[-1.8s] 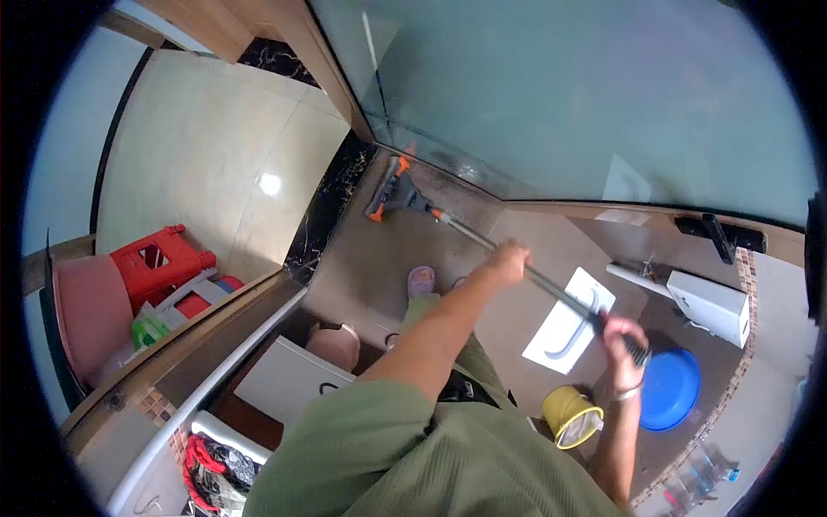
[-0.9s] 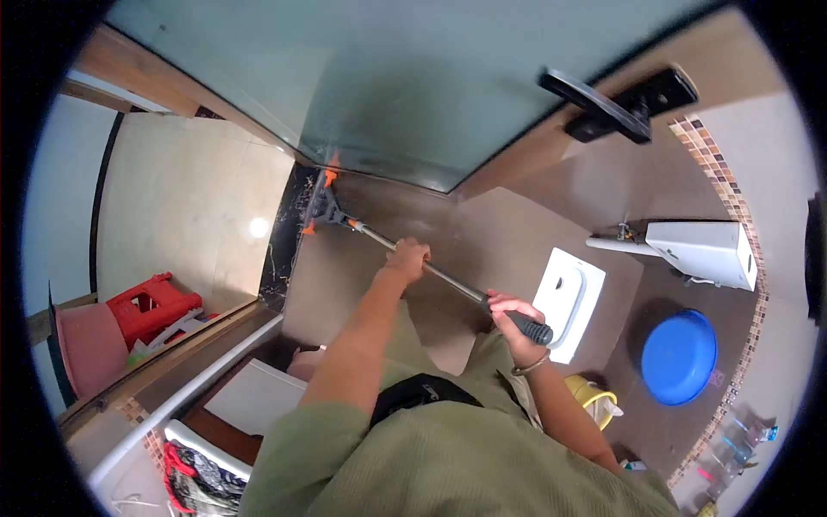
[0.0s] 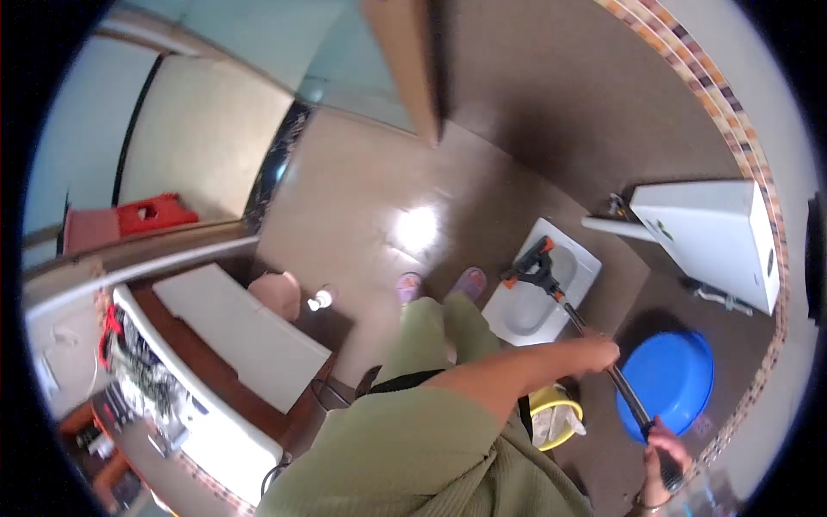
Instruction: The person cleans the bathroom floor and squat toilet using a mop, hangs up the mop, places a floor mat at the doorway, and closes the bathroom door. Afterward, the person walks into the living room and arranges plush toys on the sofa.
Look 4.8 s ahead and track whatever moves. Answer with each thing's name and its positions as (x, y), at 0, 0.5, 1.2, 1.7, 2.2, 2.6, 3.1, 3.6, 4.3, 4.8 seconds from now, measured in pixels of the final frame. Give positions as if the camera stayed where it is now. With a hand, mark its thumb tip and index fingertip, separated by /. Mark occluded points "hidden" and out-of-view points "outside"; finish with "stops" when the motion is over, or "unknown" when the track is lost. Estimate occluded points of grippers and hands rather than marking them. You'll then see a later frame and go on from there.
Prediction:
sponge mop with gray and orange head: (575, 319) (305, 221) (452, 344) (273, 281) (452, 349) (503, 412) (265, 337) (369, 365) (330, 377) (327, 384)
left hand: (601, 368)/(605, 366) (374, 238)/(366, 208) (514, 364)/(514, 350) (327, 277)/(325, 270) (499, 349)/(508, 338) (555, 415)/(553, 405) (301, 319)/(296, 307) (423, 371)/(420, 362) (388, 358)/(378, 353) (358, 358)/(348, 356)
right hand: (650, 450)/(654, 442) (393, 270)/(393, 255) (472, 462)/(477, 458) (327, 326)/(325, 320) (551, 445)/(551, 443) outside (303, 387)/(301, 376) (456, 463)/(459, 458) (397, 451)/(391, 443) (355, 444)/(344, 440)

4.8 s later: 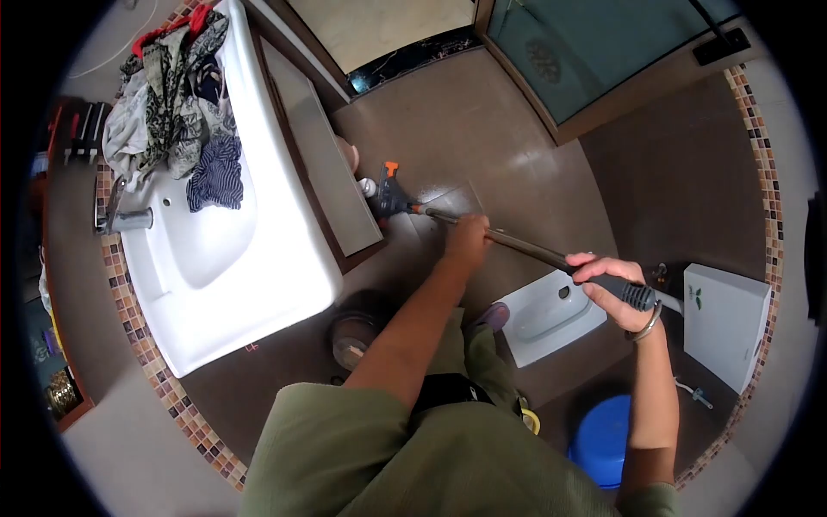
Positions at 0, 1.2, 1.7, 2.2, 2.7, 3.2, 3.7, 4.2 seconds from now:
sponge mop with gray and orange head: (491, 234) (513, 317) (434, 348) (563, 345) (544, 396) (598, 389) (634, 408) (608, 369)
left hand: (489, 240)/(486, 231) (539, 355)/(538, 345) (419, 334)/(418, 325) (573, 355)/(579, 350) (518, 371)/(517, 361) (610, 378)/(615, 377) (610, 386)/(617, 381) (577, 350)/(590, 339)
right hand: (590, 289)/(583, 278) (602, 446)/(602, 439) (496, 402)/(486, 397) (628, 449)/(630, 442) (611, 442)/(608, 440) (659, 453)/(659, 447) (667, 474)/(672, 467) (653, 420)/(655, 414)

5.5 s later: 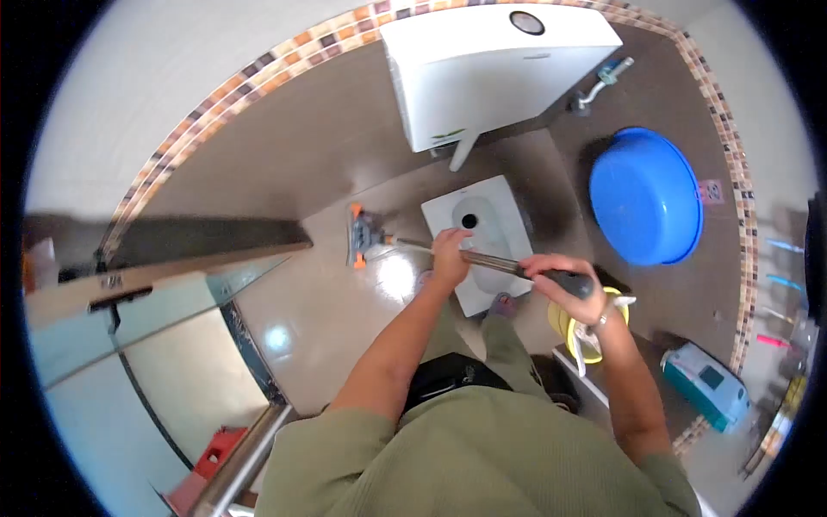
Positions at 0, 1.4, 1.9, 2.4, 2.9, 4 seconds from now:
sponge mop with gray and orange head: (473, 257) (574, 279) (574, 402) (612, 331) (632, 221) (561, 335)
left hand: (472, 248)/(468, 235) (556, 299)/(563, 290) (547, 434)/(549, 433) (584, 342)/(590, 339) (602, 212)/(615, 211) (521, 364)/(523, 369)
right hand: (538, 282)/(533, 273) (598, 371)/(600, 364) (571, 497)/(574, 493) (621, 422)/(627, 417) (672, 258)/(676, 249) (544, 451)/(537, 448)

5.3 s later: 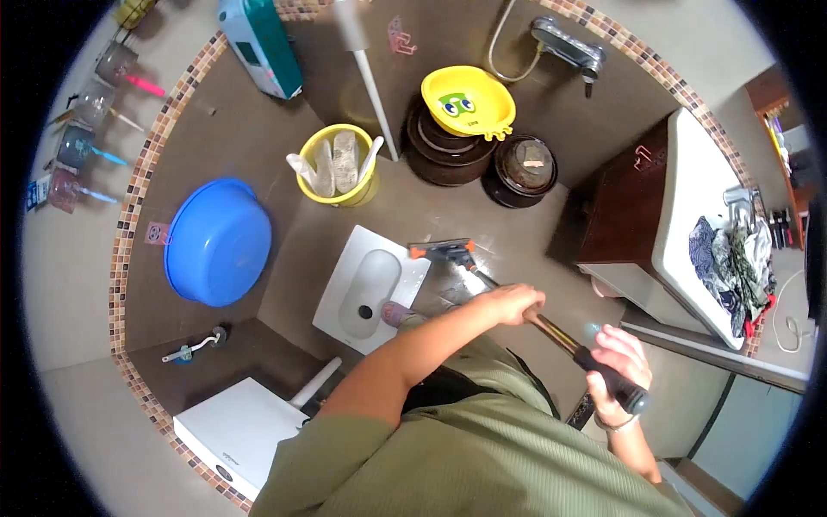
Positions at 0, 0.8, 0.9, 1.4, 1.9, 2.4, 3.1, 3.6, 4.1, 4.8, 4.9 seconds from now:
sponge mop with gray and orange head: (504, 293) (447, 279) (420, 288) (298, 390) (317, 341) (299, 398) (310, 395) (293, 344) (356, 320) (373, 318) (376, 319)
left hand: (528, 321)/(538, 308) (416, 309)/(409, 314) (375, 321)/(374, 331) (235, 461)/(250, 475) (274, 406)/(285, 417) (247, 500)/(261, 502) (269, 431)/(277, 451) (238, 472)/(209, 469) (236, 472)/(202, 472) (234, 465)/(218, 471) (238, 464)/(223, 469)
right hand: (583, 375)/(600, 355) (460, 260)/(450, 267) (434, 263)/(429, 269) (317, 377)/(320, 381) (343, 317)/(348, 321) (323, 391)/(331, 395) (332, 373)/(335, 373) (287, 340)/(294, 337) (392, 314)/(389, 310) (396, 326)/(393, 315) (400, 328)/(397, 317)

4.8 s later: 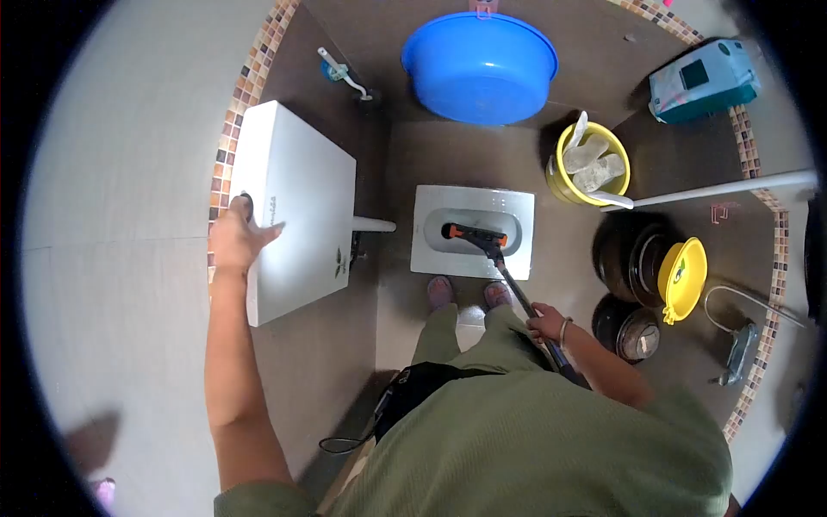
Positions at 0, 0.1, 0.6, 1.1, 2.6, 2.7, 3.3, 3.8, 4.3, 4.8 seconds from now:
sponge mop with gray and orange head: (518, 293) (523, 300) (526, 307) (497, 299) (503, 283) (503, 282) (516, 282) (522, 282) (512, 295) (514, 308)
left hand: (274, 227)/(246, 208) (274, 227)/(249, 208) (408, 226)/(389, 184) (506, 274)/(489, 255) (499, 260)/(492, 246) (501, 257)/(492, 250) (515, 255)/(505, 253) (529, 267)/(519, 265) (445, 290)/(439, 282) (457, 274)/(453, 268)
right hand: (526, 323)/(526, 309) (530, 331)/(531, 317) (532, 357)/(537, 333) (507, 368)/(512, 357) (523, 325)/(518, 324) (522, 327)/(517, 326) (520, 345)/(516, 342) (522, 347)/(519, 341) (510, 339)/(506, 335) (515, 335)/(511, 333)

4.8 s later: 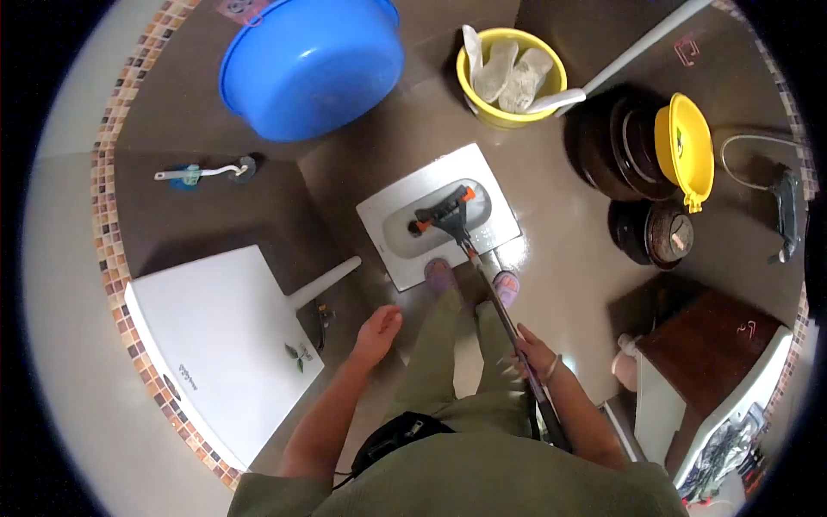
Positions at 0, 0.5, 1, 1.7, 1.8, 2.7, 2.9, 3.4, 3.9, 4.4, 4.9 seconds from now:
sponge mop with gray and orange head: (499, 308) (494, 324) (471, 408) (508, 421) (500, 422) (502, 429) (506, 378) (391, 190) hidden hidden (231, 157)
left hand: (403, 318)/(398, 310) (393, 341)/(385, 323) (457, 259)/(425, 235) (478, 308)/(475, 319) (507, 344)/(490, 341) (411, 247)/(391, 227) (429, 263)/(409, 240) (394, 224)/(365, 232) unknown
right hand: (515, 340)/(510, 337) (500, 338)/(502, 336) outside outside/(555, 477) (533, 512)/(543, 468) outside (511, 501)/(508, 441) (101, 426)/(229, 320) (318, 242)/(254, 184) (257, 237)/(226, 193) (214, 201)/(260, 197)

